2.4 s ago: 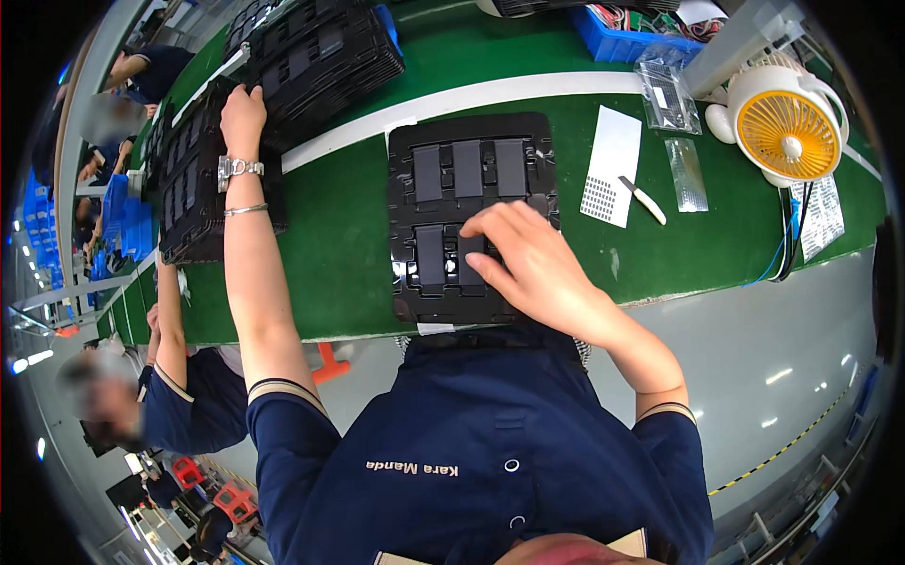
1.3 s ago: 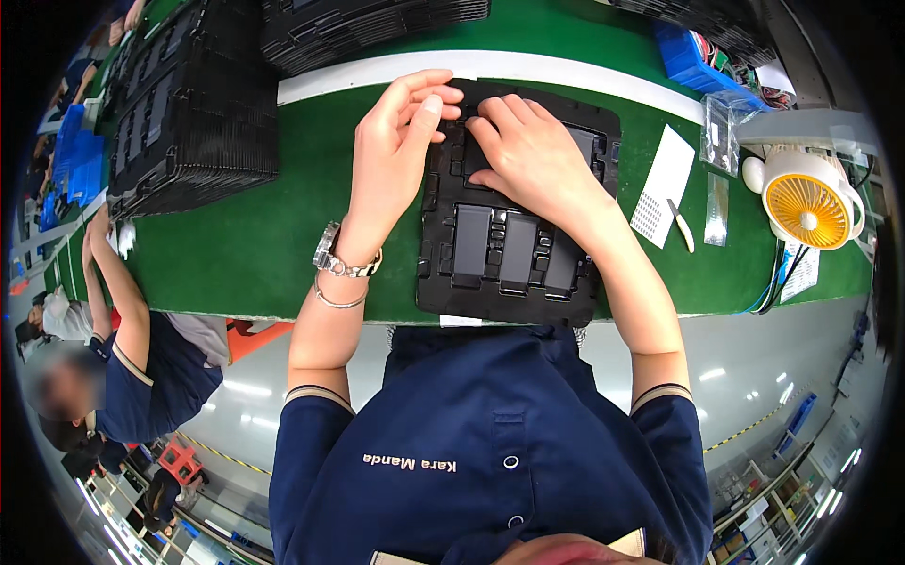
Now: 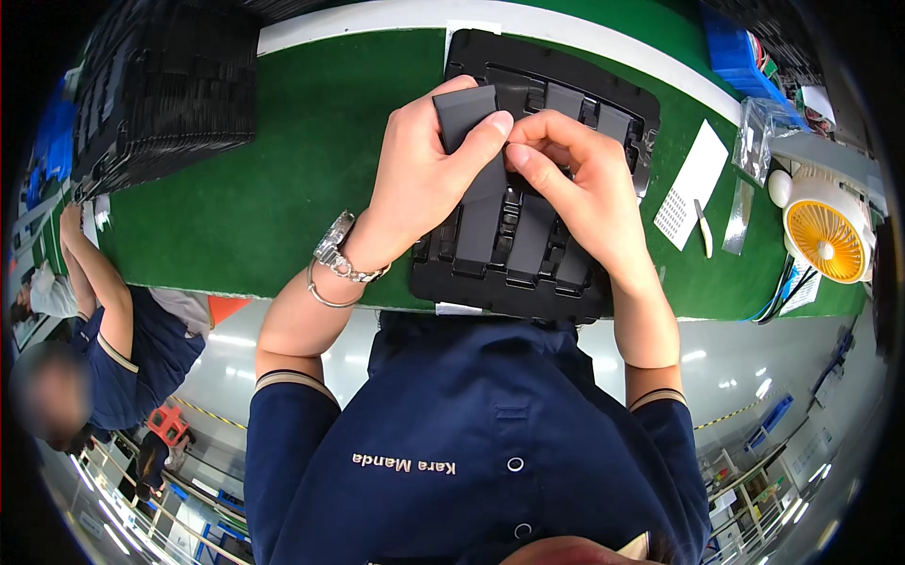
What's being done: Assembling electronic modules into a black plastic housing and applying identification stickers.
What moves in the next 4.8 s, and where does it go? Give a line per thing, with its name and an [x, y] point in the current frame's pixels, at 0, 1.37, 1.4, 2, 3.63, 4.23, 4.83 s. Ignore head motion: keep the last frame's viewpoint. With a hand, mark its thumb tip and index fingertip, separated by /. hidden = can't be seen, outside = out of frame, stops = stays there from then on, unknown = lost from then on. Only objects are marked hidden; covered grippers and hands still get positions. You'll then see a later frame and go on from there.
dark gray flat battery module: [472, 141] [512, 143] [512, 144] [498, 134] hidden [506, 138] [510, 147]
white tweezers with dark tips: [704, 229] [714, 181] [699, 167] hidden hidden hidden [575, 198]
left hand: [505, 117]/[475, 139] [538, 165]/[536, 168] [537, 164]/[535, 166] [525, 161]/[517, 166] unknown
right hand: [514, 150]/[514, 145] [707, 194]/[705, 181] [699, 181]/[694, 161] [547, 164]/[539, 166] [547, 168]/[540, 164] [541, 177]/[539, 171] [536, 186]/[555, 194]

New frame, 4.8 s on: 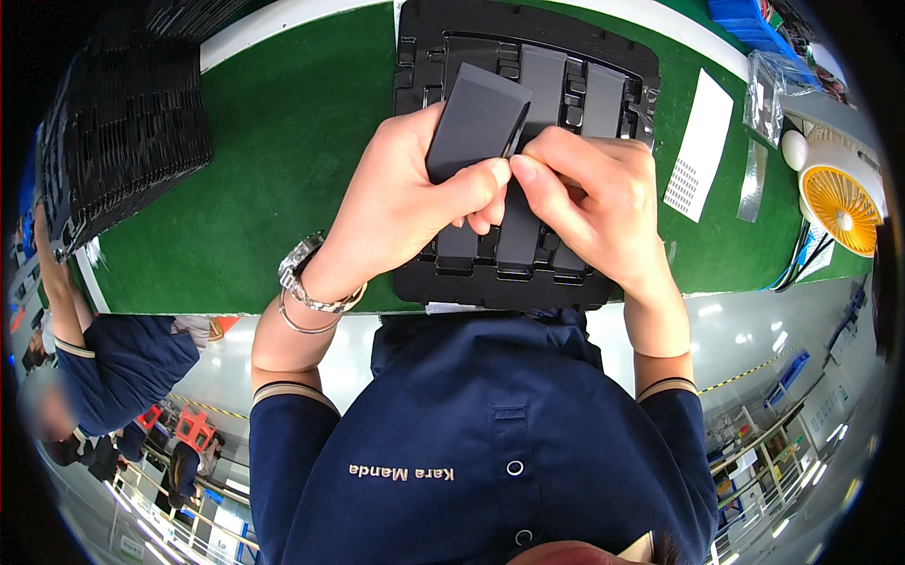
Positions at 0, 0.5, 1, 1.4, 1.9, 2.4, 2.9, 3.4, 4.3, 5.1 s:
dark gray flat battery module: [474, 133] [455, 114] [466, 123] [471, 132] [442, 102] [599, 236] [659, 215] [661, 215] [663, 215] [662, 204]
white tweezers with dark tips: [566, 181] hidden hidden hidden hidden hidden hidden [705, 190] [707, 191] [711, 168]
left hand: [499, 161]/[494, 164] [491, 137]/[488, 144] [501, 154]/[492, 152] [497, 152]/[495, 160] [476, 113]/[474, 119] [586, 240]/[598, 221] [645, 223]/[643, 202] [644, 222]/[643, 204] [644, 221]/[643, 204] [654, 217]/[661, 190]
right hand: [518, 169]/[541, 176] [542, 144]/[553, 152] [517, 147]/[527, 140] [523, 187]/[552, 199] [663, 138]/[663, 147] [720, 155]/[721, 160] [691, 173]/[705, 180] [688, 173]/[705, 181] [690, 171]/[705, 177] [693, 156]/[717, 156]

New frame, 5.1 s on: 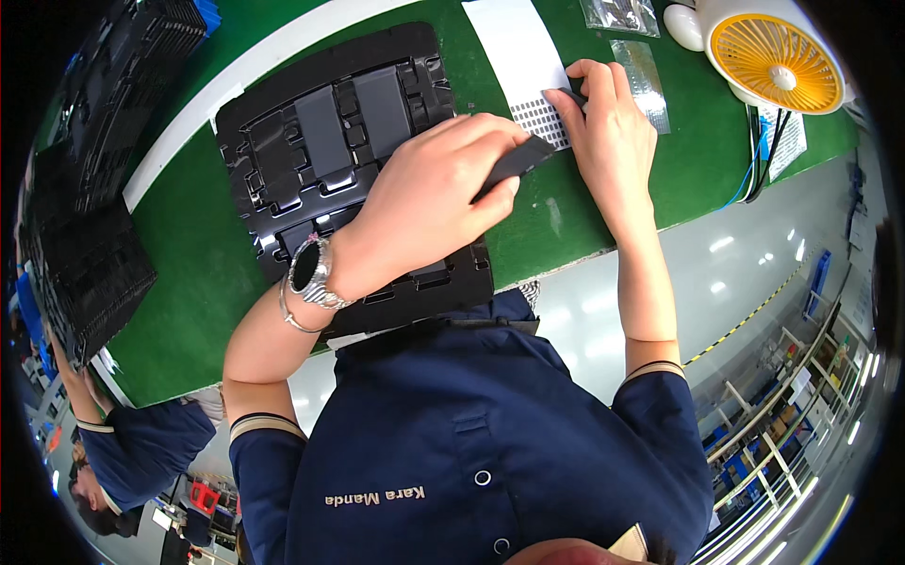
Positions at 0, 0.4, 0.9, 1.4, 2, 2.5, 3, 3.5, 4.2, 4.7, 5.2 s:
dark gray flat battery module: [509, 165] [365, 148] [289, 166] [297, 169] [313, 171] [303, 169] [320, 167] [321, 174] [312, 169] [296, 170] [331, 163]
white sheet of small black stickers: [526, 71] [475, 82] [318, 108] [323, 85] [370, 105] [333, 101] [480, 12] [510, 3] stops
white tweezers with dark tips: [580, 96] hidden hidden hidden hidden [432, 137] [431, 115] [430, 94] hidden hidden hidden
left hand: [503, 184]/[503, 151] [399, 160]/[414, 132] [332, 151]/[342, 131] [332, 148]/[344, 143] [346, 156]/[349, 153] [334, 152]/[355, 145] [320, 150]/[371, 128] [326, 168]/[361, 169] [320, 166]/[358, 171] [312, 170]/[336, 166] [355, 180]/[358, 169]
right hand: [552, 94]/[581, 80] [494, 70]/[504, 73] [348, 103]/[363, 95] [363, 148]/[374, 137] [368, 144]/[373, 130] [383, 128]/[400, 132] [498, 15]/[505, 28] [438, 61]/[448, 80] [387, 185]/[406, 187] [387, 182]/[405, 176] [378, 164]/[384, 171]

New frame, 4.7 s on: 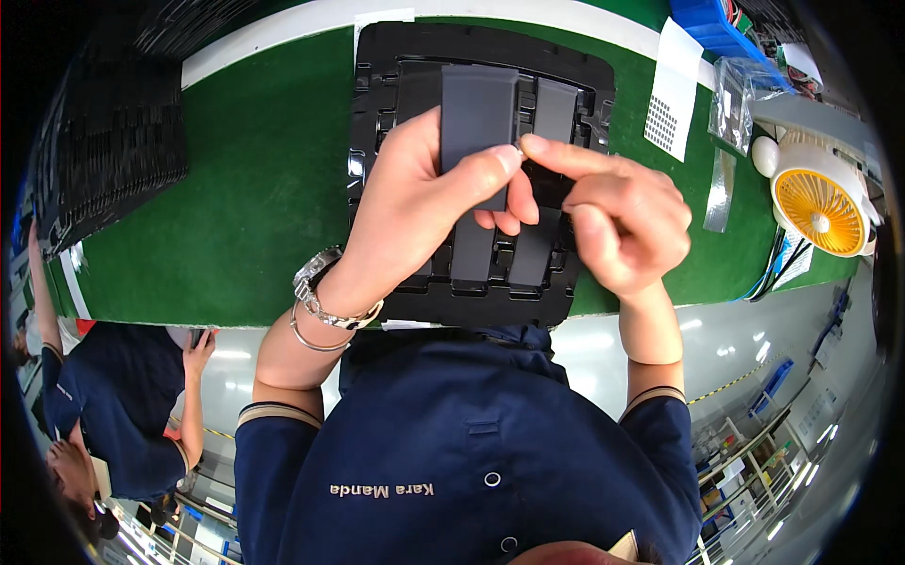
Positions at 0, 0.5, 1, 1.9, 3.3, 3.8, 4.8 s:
dark gray flat battery module: [478, 134] [497, 145] [501, 146] [511, 147] [497, 145] [501, 151] [395, 234]
left hand: [506, 146]/[518, 153] [519, 174]/[523, 164] [515, 180]/[518, 162] [522, 182]/[487, 150] [515, 171]/[514, 162] [518, 146]/[535, 151] [425, 208]/[421, 218]
right hand: [573, 196]/[581, 197] [548, 171]/[542, 178] [541, 170]/[535, 178] [536, 167]/[530, 174] [590, 130]/[588, 140] [643, 191]/[649, 187] [443, 247]/[454, 242]

